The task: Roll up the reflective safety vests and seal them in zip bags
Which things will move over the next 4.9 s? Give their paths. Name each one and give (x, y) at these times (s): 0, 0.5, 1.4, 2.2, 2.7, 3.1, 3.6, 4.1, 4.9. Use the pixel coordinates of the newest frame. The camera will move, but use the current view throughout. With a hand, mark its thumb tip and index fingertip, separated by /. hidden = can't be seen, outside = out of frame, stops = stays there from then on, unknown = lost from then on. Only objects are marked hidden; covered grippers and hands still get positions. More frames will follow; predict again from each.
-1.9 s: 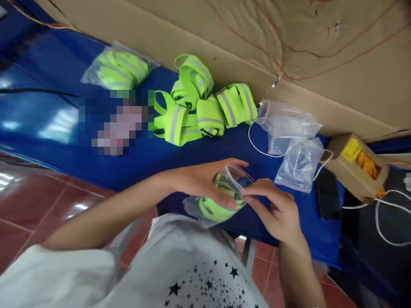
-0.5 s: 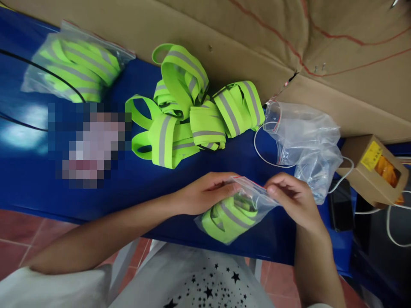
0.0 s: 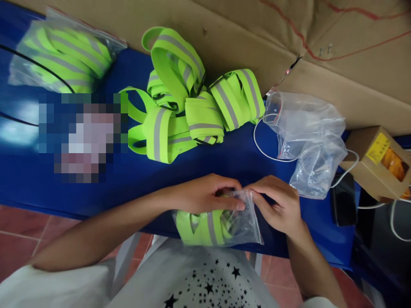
zip bag containing a neon safety vest: (215, 224) (212, 203) (217, 195) (216, 207) (215, 211) (218, 213) (235, 215) (241, 203) (252, 202)
left hand: (250, 211)/(242, 208) (235, 161)/(228, 168) (233, 164)/(228, 155) (238, 176)/(240, 166) (239, 180)/(243, 168) (242, 187)/(248, 168) (248, 219)/(254, 168) (242, 235)/(252, 175) (243, 246)/(258, 189)
right hand: (249, 195)/(246, 196) (251, 193)/(253, 191) (255, 181)/(259, 186) (249, 187)/(253, 191) (247, 188)/(250, 193) (246, 189)/(246, 192) (256, 188)/(252, 189) (259, 179)/(258, 178) (290, 181)/(280, 175)

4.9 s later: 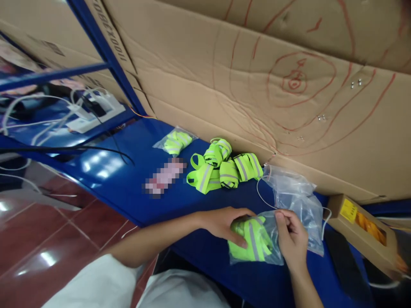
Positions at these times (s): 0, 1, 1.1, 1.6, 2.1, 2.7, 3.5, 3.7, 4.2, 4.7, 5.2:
zip bag containing a neon safety vest: (256, 240) (159, 145) (152, 138) stops
neon reflective safety vest: (248, 166) (248, 166) (248, 166) (250, 168) (251, 169) (247, 245) (254, 243) (252, 244) (246, 226) (249, 229) (245, 226)
right hand: (277, 214)/(274, 213) (255, 219)/(250, 219) (255, 220)/(249, 219) (254, 218)/(249, 218) (268, 216)/(266, 206) (255, 234)/(255, 221) (260, 216)/(255, 221) (258, 213)/(252, 208) (269, 217)/(267, 197) (268, 209)/(261, 207) (258, 223)/(266, 199)

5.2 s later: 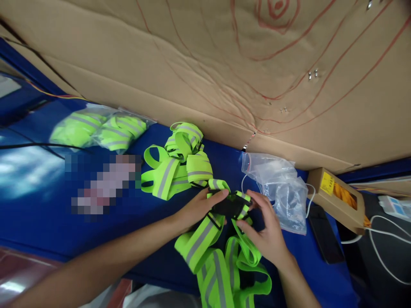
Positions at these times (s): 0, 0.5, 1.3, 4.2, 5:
neon reflective safety vest: (225, 233) (227, 231) (229, 245) (220, 205) (236, 223)
left hand: (231, 190)/(228, 200) (233, 206)/(228, 179) (239, 217)/(244, 207) unknown
right hand: (240, 222)/(248, 192) (246, 217)/(246, 196) (262, 206)/(249, 177) (359, 245)/(386, 226) (260, 252)/(241, 228)

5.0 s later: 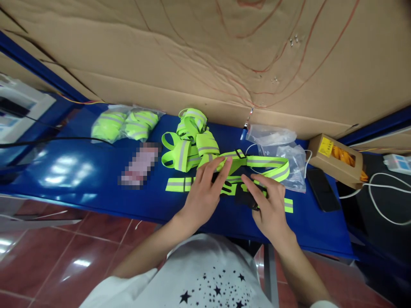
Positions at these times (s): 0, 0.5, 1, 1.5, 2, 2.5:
neon reflective safety vest: (239, 175) (240, 177) (253, 172) (261, 154) (270, 141) (267, 144)
left hand: (213, 184)/(237, 160) (225, 185)/(247, 163) (258, 205)/(255, 118) (268, 184)/(266, 84) (276, 153)/(273, 163) (281, 164)/(280, 136)
right hand: (260, 197)/(242, 177) (257, 197)/(242, 174) (278, 177)/(268, 136) (293, 156)/(260, 136) (298, 133)/(279, 117) (273, 140)/(280, 117)

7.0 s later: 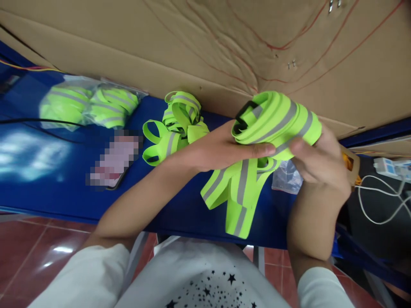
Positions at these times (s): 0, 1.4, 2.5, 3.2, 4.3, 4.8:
neon reflective safety vest: (266, 137) (287, 156) (266, 150) (255, 127) (250, 221) (274, 214)
left hand: (284, 152)/(282, 136) (307, 142)/(310, 147) (274, 166)/(269, 151) (261, 89)/(276, 101) (230, 241)/(242, 180) (259, 135)/(259, 135)
right hand: (287, 139)/(279, 102) (296, 152)/(283, 132) (258, 149)/(258, 123) (248, 166)/(230, 139) (253, 234)/(251, 196) (271, 218)/(282, 200)

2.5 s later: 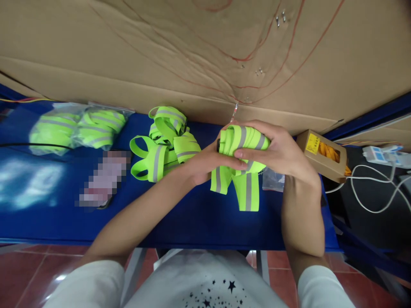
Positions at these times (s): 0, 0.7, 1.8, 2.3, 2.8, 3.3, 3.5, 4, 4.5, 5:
neon reflective safety vest: (241, 154) (218, 135) (241, 225) (268, 215) (275, 208) (266, 227) (242, 227) (253, 231) (255, 226) (255, 227)
empty clear zip bag: hidden hidden (259, 136) (263, 137) (236, 179) (216, 186) (216, 191) (218, 209) (224, 193) (223, 195)
left hand: (250, 169)/(247, 154) (216, 102)/(238, 109) (219, 248)/(227, 184) (241, 139)/(241, 139) (249, 225)/(260, 196) (220, 194)/(224, 174) (221, 203)/(226, 181) (198, 194)/(196, 193) (200, 201)/(191, 184) (189, 210)/(196, 194)
right hand: (233, 154)/(231, 130) (217, 172)/(193, 150) (242, 239)/(241, 199) (264, 220)/(275, 200) (276, 210)/(282, 191) (277, 231)/(262, 200) (245, 233)/(237, 202) (256, 239)/(248, 210) (259, 236)/(254, 206) (256, 234)/(254, 207)

